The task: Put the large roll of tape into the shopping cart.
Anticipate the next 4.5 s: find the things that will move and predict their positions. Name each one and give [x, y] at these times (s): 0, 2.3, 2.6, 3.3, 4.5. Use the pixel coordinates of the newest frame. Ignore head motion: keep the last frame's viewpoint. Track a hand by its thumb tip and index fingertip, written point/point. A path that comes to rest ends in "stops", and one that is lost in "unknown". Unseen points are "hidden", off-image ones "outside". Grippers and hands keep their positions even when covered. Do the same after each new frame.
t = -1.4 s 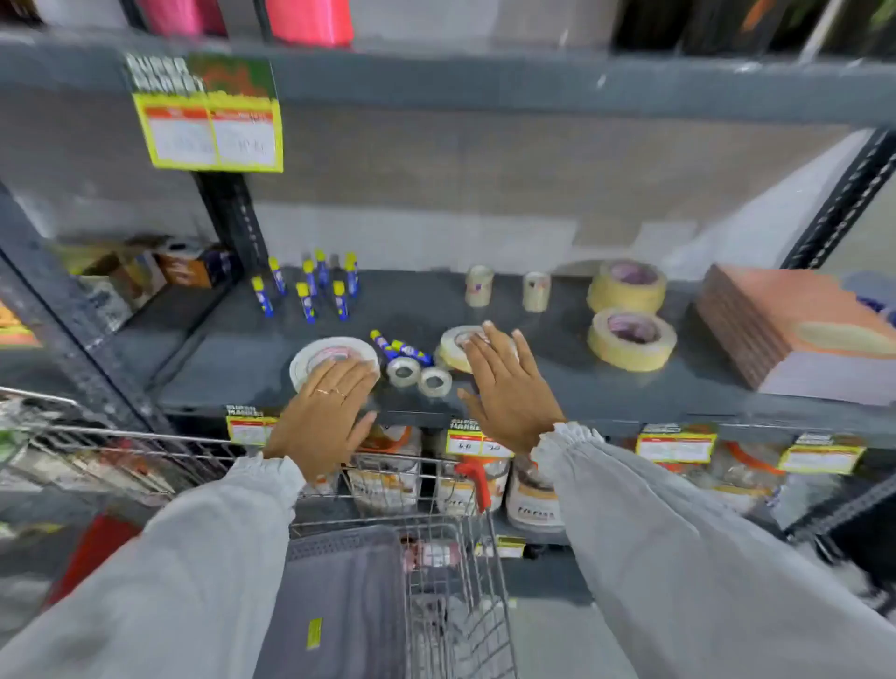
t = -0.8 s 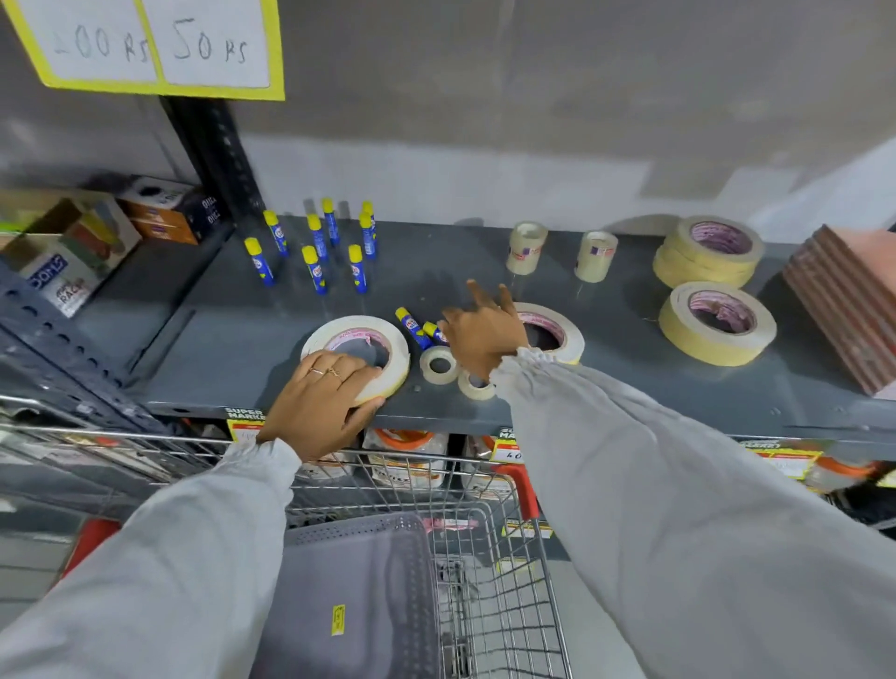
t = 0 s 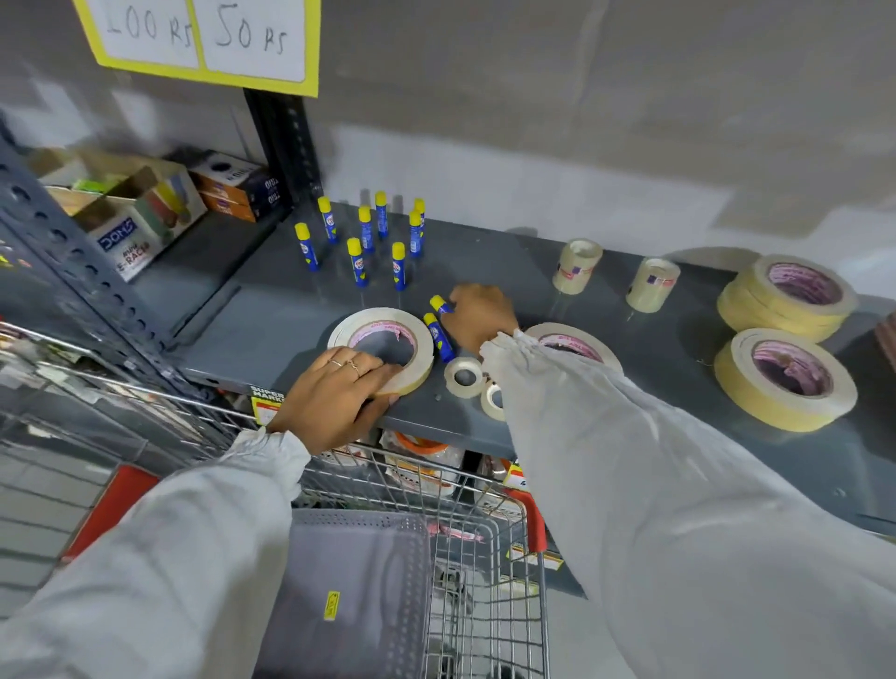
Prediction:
large masking tape roll: [381, 350] hidden [306, 625] stops
large masking tape roll: [571, 356] [571, 356] [571, 356] [576, 358] [369, 579]
blue and yellow glue stick: [438, 336] hidden [358, 654] stops
blue and yellow glue stick: [442, 307] hidden [360, 631] stops

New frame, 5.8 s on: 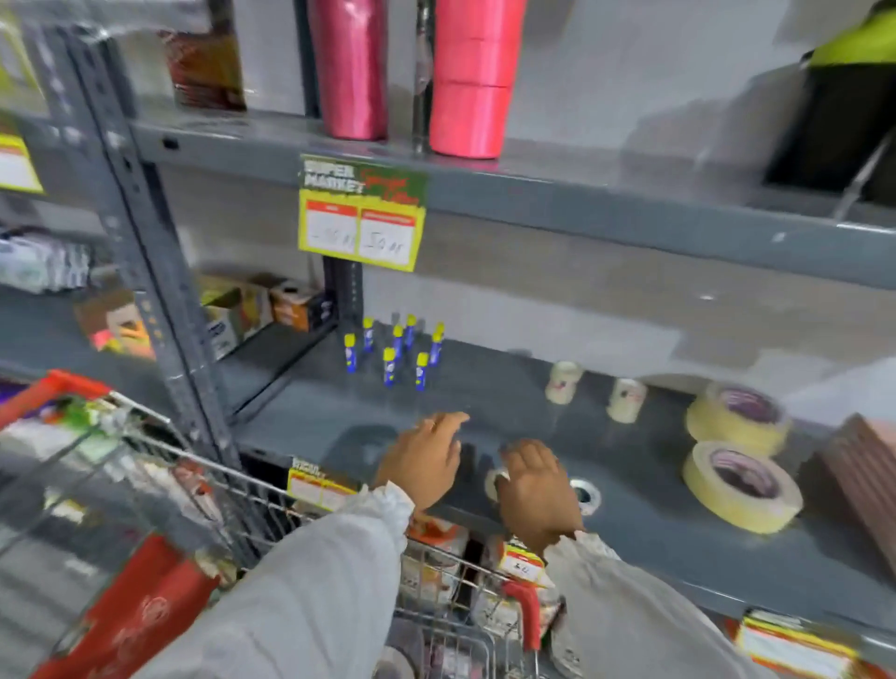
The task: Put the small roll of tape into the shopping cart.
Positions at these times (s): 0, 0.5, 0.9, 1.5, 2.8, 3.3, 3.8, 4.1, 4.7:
small clear tape roll: [497, 484] [508, 484] [497, 485] [488, 487] hidden outside stops
small clear tape roll: hidden [523, 455] [523, 455] [523, 455] [523, 455] [523, 455] [523, 455] [527, 459] [363, 511]
small clear tape roll: [582, 497] [582, 497] [582, 497] [582, 497] [582, 497] [582, 497] [582, 497] [561, 465] [391, 492]
blue and yellow glue stick: hidden [549, 484] [546, 474] [541, 478] hidden outside stops
left hand: [457, 442]/[463, 410] [518, 503]/[514, 441] [510, 502]/[501, 440] [498, 506]/[494, 442] unknown
right hand: [507, 507]/[506, 481] [556, 475]/[564, 478] [544, 474]/[554, 456] [549, 479]/[563, 475] unknown

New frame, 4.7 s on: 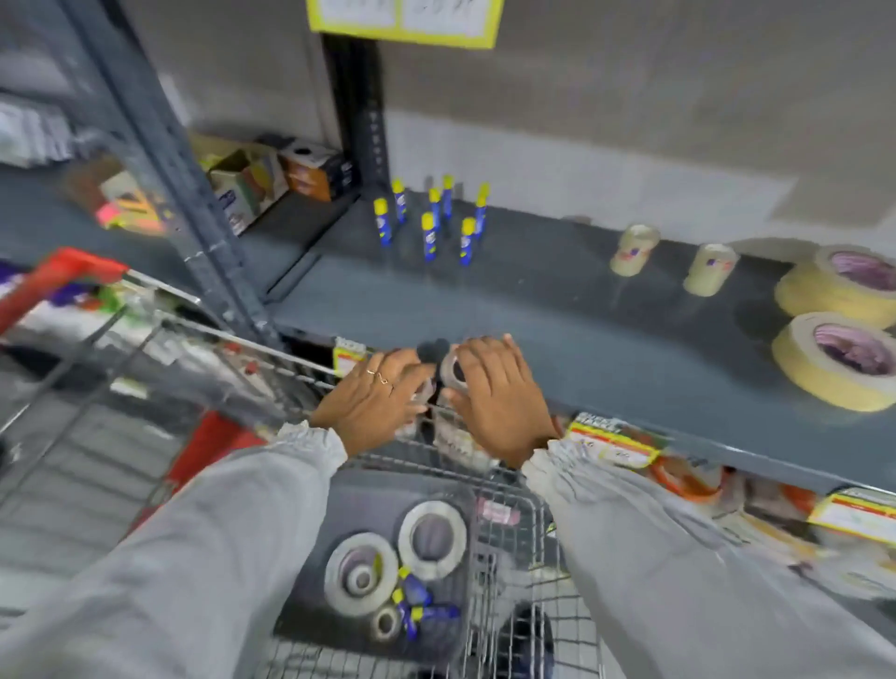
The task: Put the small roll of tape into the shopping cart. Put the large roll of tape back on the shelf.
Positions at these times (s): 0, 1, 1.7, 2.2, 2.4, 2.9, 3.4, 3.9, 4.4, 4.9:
large masking tape roll: [361, 574] [361, 574] [358, 570] [308, 533] [277, 513] [619, 341] [758, 311] [814, 283] [868, 328] [866, 335]
large masking tape roll: [431, 539] [431, 539] [431, 536] [365, 479] [363, 408] [731, 261] [860, 339] [853, 341] [846, 364] [846, 364]
small clear tape roll: [421, 388] hidden [406, 617] stops
small clear tape roll: [455, 368] [426, 626] stops
left hand: [411, 417]/[412, 387] [401, 627]/[394, 612] [379, 574]/[377, 549] [324, 542]/[310, 530] [319, 476]/[305, 478] [650, 349]/[646, 347] [784, 350]/[774, 340] [840, 323]/[844, 317] [878, 370]/outside [764, 335]/[768, 303]
right hand: [444, 393]/[458, 366] [425, 614]/[418, 583] [438, 560]/[439, 564] [361, 490]/[362, 459] [354, 412]/[360, 383] [698, 299]/[707, 267] [841, 407]/[840, 355] [860, 375]/[848, 343] outside [792, 335]/[783, 303]

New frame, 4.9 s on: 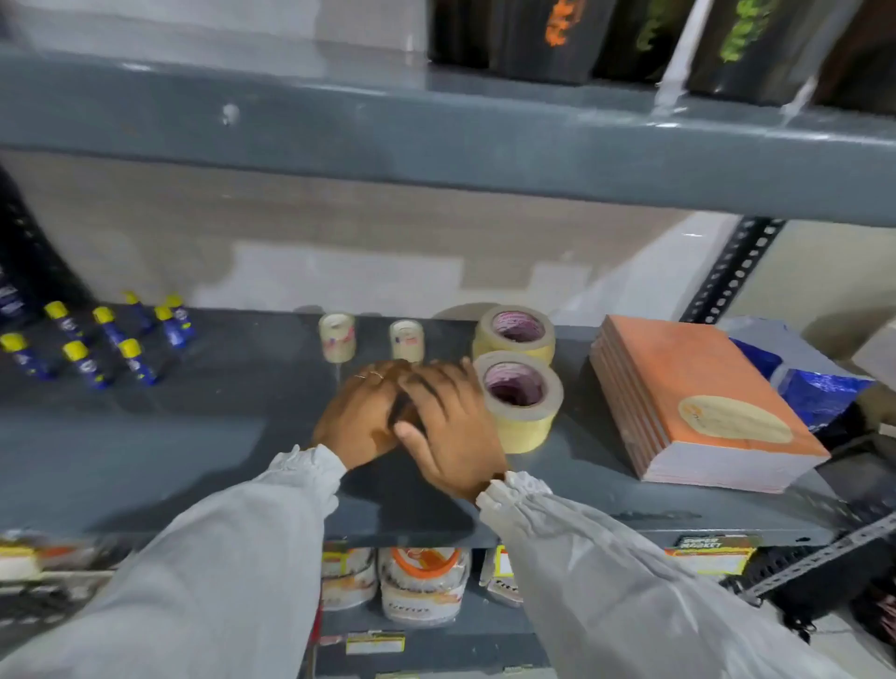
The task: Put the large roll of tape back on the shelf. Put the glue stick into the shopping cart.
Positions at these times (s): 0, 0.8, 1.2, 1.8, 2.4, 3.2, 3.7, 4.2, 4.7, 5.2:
small clear tape roll: outside outside outside [163, 624] [273, 416] [323, 405] stops
blue and yellow glue stick: outside outside outside outside [315, 398] [343, 386] [128, 395] [145, 401] stops
left hand: [408, 412]/[414, 379] outside outside outside [287, 432]/[274, 369] [328, 422]/[306, 359] [12, 481]/outside outside outside outside
right hand: [400, 417]/[410, 382] outside outside outside [305, 405]/[300, 401] [327, 396]/[340, 382] [114, 409]/[129, 392] [121, 418]/[170, 378] outside outside

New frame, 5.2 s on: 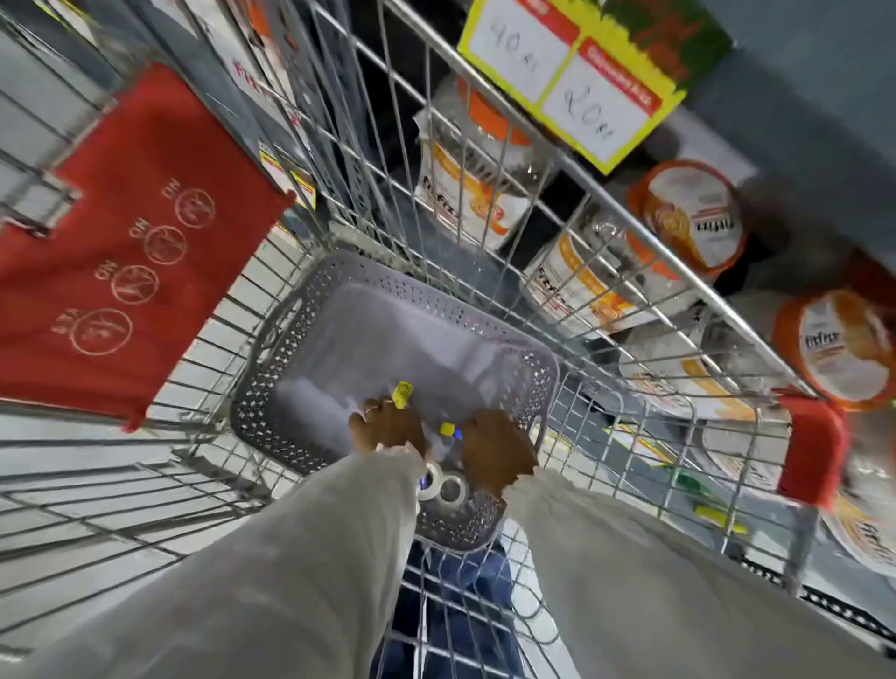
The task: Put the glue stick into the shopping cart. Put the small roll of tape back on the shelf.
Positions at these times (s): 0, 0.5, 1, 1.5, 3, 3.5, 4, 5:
small clear tape roll: [387, 470] [387, 470] [387, 470] [387, 470] [387, 470] [387, 470] [409, 445] [549, 287]
small clear tape roll: [451, 490] [451, 490] [451, 490] [451, 490] [451, 490] [451, 490] [477, 464] [685, 254]
blue and yellow glue stick: [424, 476] [409, 405] outside outside outside stops
blue and yellow glue stick: [454, 431] [457, 406] outside outside outside stops
left hand: [416, 429]/[402, 404] [400, 387]/[390, 384] outside outside outside [399, 425]/[389, 362] [398, 469]/[399, 404] [514, 327]/[500, 229]
right hand: [473, 438]/[465, 422] [463, 414]/[463, 412] outside outside outside [439, 450]/[439, 422] [444, 476]/[459, 461] [603, 308]/[671, 189]

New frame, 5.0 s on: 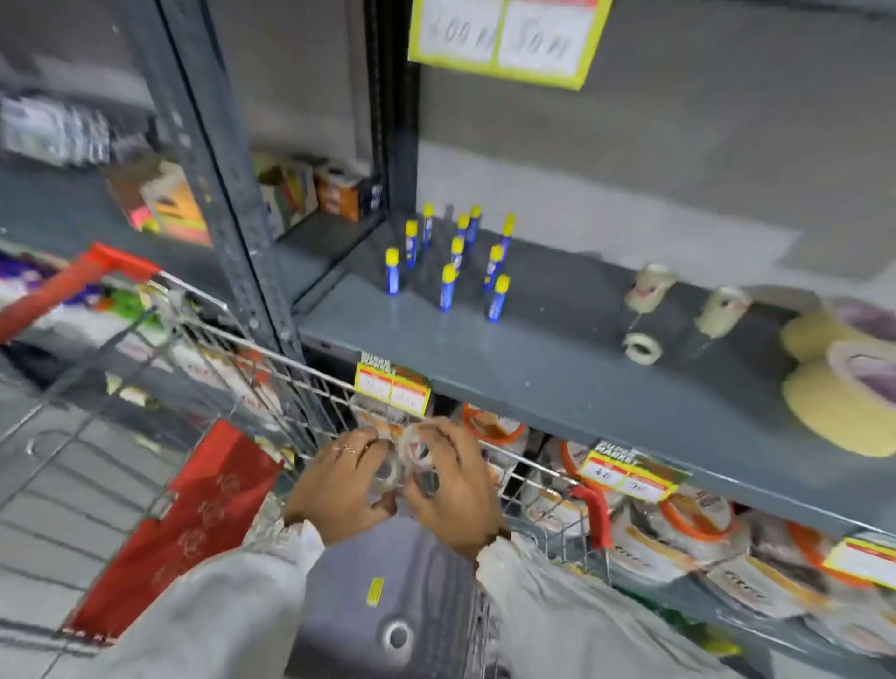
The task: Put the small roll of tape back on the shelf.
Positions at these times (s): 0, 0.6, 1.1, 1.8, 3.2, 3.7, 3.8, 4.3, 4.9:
small clear tape roll: [384, 469] [601, 311] [608, 303] [651, 322] hidden hidden hidden [652, 330] [652, 330]
small clear tape roll: [398, 638] [398, 638] [398, 638] [398, 638] [398, 638] [396, 629] [401, 600] [430, 435] [672, 320]
small clear tape roll: [417, 448] [673, 339] [652, 341] [659, 343] hidden hidden hidden [647, 338] [647, 338]
left hand: [392, 490]/[382, 453] [595, 343]/[585, 302] [607, 327]/[588, 293] [650, 342]/[629, 296] [345, 611]/[355, 568] [346, 600]/[359, 559] [353, 600]/[364, 558] [397, 465]/[380, 437] [616, 360]/[590, 329]
right hand: [411, 471]/[418, 429] [647, 349]/[674, 331] [634, 351]/[667, 325] [624, 355]/[686, 316] [381, 647]/[381, 620] [401, 640]/[395, 623] [405, 630]/[396, 608] [440, 456]/[448, 407] [650, 331]/[686, 309]

